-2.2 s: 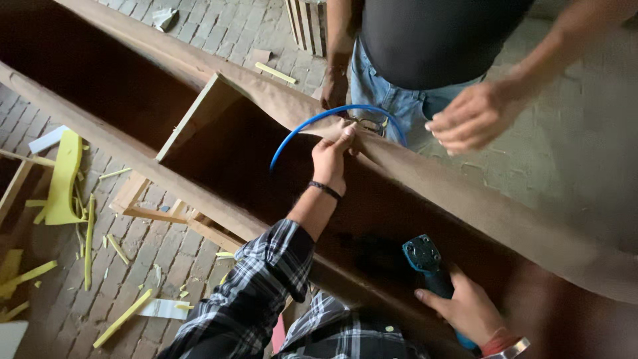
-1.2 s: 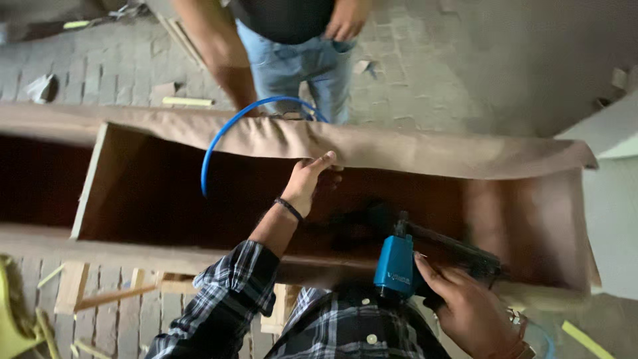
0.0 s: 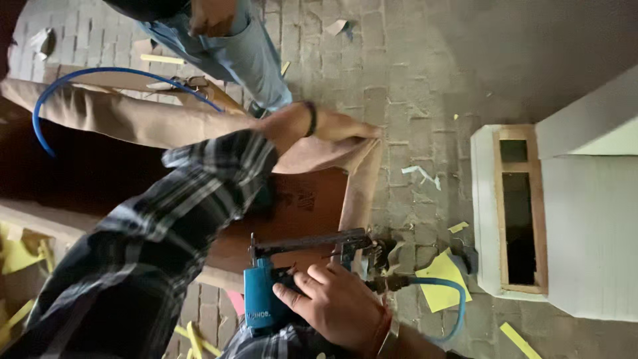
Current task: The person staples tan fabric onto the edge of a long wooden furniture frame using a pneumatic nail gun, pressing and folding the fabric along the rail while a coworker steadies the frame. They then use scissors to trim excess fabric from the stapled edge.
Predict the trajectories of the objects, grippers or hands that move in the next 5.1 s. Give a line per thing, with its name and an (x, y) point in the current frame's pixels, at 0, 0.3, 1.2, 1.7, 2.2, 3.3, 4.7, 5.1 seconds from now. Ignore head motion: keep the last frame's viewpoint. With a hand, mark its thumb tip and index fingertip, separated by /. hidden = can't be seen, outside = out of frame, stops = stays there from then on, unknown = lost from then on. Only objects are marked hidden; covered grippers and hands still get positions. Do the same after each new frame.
blue pneumatic nail gun: (294, 281) (292, 281) (289, 272) (295, 266) (297, 254) (310, 257) stops
tan fabric: (199, 128) (208, 135) (247, 106) (204, 109) (208, 116) (221, 118) (215, 117) (209, 122)
left hand: (365, 140)/(367, 141) (384, 151)/(381, 159) (335, 157)/(366, 117) (299, 130)/(309, 112) (320, 140)/(340, 109) (342, 145)/(364, 131) (333, 140)/(350, 119) (331, 126)/(332, 109)
right hand: (294, 304)/(274, 285) (304, 303)/(283, 286) (324, 296)/(315, 287) (337, 281)/(318, 280) (340, 267)/(320, 258) (378, 141)/(370, 120) (379, 124)/(376, 114) (394, 142)/(393, 135)

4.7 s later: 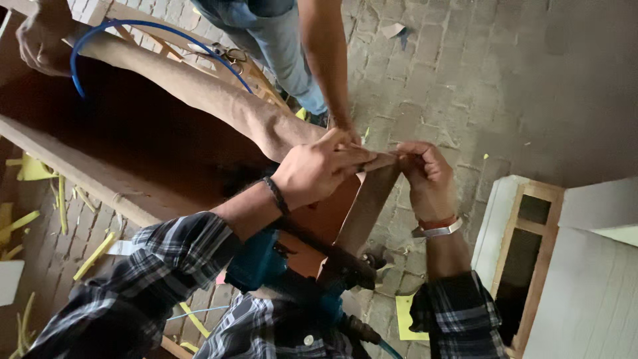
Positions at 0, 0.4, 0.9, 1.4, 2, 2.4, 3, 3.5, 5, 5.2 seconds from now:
blue pneumatic nail gun: (294, 276) (294, 276) (296, 264) (310, 262) (313, 281) (314, 285) (308, 276) (311, 287) (305, 278) (304, 278)
tan fabric: (239, 112) (232, 115) (209, 106) (231, 96) (241, 100) (248, 101) (248, 103) (247, 109) (224, 109) (222, 109)
left hand: (350, 168)/(373, 153) (353, 151)/(359, 134) (287, 152)/(289, 155) (333, 194)/(342, 189) (380, 180)/(389, 176) (381, 171)/(388, 171) (366, 177)/(369, 187) (371, 182)/(361, 196) (331, 240)/(343, 239) (339, 240)/(351, 245)
right hand: (402, 161)/(402, 151) (412, 187)/(412, 181) (284, 318)/(271, 280) (275, 299)/(290, 260) (271, 304)/(295, 279) (272, 306)/(295, 277) (269, 307)/(285, 275) (273, 320)/(288, 287) (266, 316)/(285, 282) (266, 318)/(285, 284)

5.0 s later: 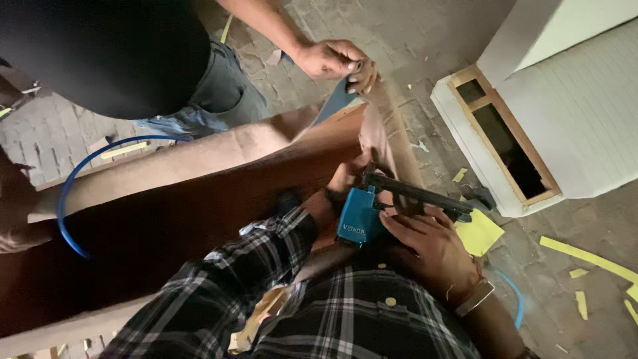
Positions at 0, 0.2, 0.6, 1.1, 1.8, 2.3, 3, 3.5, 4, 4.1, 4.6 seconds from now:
blue pneumatic nail gun: (389, 214) (388, 217) (384, 213) (388, 212) (387, 215) (392, 217) (510, 153) (397, 59) (391, 71) (391, 67) (385, 60)
tan fabric: (229, 148) (225, 153) (221, 148) (222, 150) (206, 152) (224, 147) (237, 146) (248, 143) (232, 145) stops
left hand: (381, 174)/(388, 170) (386, 172)/(396, 170) (379, 178)/(388, 169) (381, 189)/(388, 182) (345, 99)/(340, 76) (370, 128)/(359, 108) (418, 162)/(410, 148) (439, 185)/(435, 164) (303, 129)/(279, 104) (303, 133)/(276, 108) (350, 105)/(338, 89)
right hand: (391, 254)/(383, 215) (392, 257)/(384, 216) (393, 253)/(381, 215) (394, 255)/(382, 216) (388, 253)/(384, 196) (395, 255)/(387, 201) (488, 168)/(495, 152) (374, 85)/(390, 65) (378, 100)/(376, 83) (376, 98)/(382, 80) (374, 83)/(383, 69)

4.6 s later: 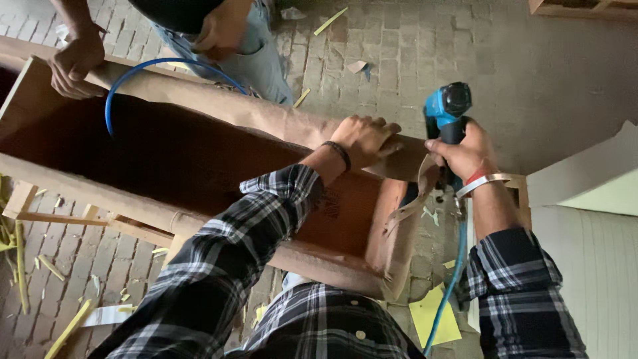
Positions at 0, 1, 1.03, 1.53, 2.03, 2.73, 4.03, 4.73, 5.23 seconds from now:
blue pneumatic nail gun: (450, 130) (371, 271) (368, 274) (361, 263) (363, 269) stops
tan fabric: (279, 123) (281, 121) (279, 121) (288, 121) (331, 117) (319, 115) (315, 135) (325, 117) (292, 115)
left hand: (397, 148)/(395, 129) (391, 134)/(399, 132) (392, 134)/(399, 131) (396, 140)/(402, 132) (432, 149)/(432, 142) (429, 143)/(431, 139) (421, 149)/(416, 153) (427, 145)/(429, 131) (374, 171)/(404, 135)
right hand: (428, 142)/(442, 136) (378, 299)/(362, 269) (372, 304)/(358, 271) (382, 304)/(363, 270) (464, 175)/(435, 182) (403, 127)/(390, 143) (375, 141)/(368, 147) (423, 154)/(416, 151) (418, 168)/(430, 134)

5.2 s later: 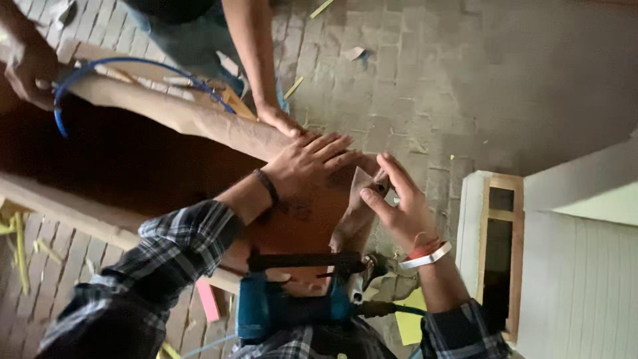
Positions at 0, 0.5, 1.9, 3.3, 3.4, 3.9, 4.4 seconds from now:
left hand: (326, 188)/(356, 152) (307, 163)/(323, 156) (337, 174)/(355, 154) (358, 165)/(356, 162) (361, 167)/(357, 163) (373, 188)/(364, 178) (357, 175)/(347, 169)
right hand: (362, 192)/(382, 153) (368, 184)/(364, 167) (392, 180)/(382, 163) (386, 177)/(380, 163) (384, 174)/(380, 165) (386, 177)/(380, 164) (382, 167)/(378, 163)

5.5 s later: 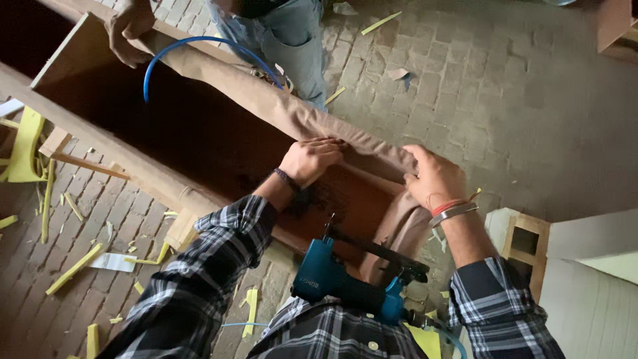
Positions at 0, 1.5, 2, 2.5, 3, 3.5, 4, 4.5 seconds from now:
blue pneumatic nail gun: (351, 279) (373, 217) (400, 242) (375, 218) (371, 216) (383, 216) (388, 217) (393, 220)
tan fabric: (289, 113) (264, 102) (288, 111) (298, 122) (293, 115) (292, 111) (287, 109) (268, 103)
left hand: (328, 160)/(339, 154) (266, 146)/(275, 138) (386, 166)/(407, 139) (398, 167)/(402, 154) (362, 154)/(385, 134) (350, 155)/(377, 126) (345, 161)/(377, 126) (319, 181)/(342, 146)
right hand: (406, 177)/(408, 146) (386, 250)/(406, 210) (412, 283)/(424, 230) (391, 246)/(397, 205) (383, 253)/(393, 207) (379, 246)/(412, 214) (377, 239)/(417, 214) (381, 246)/(417, 214)

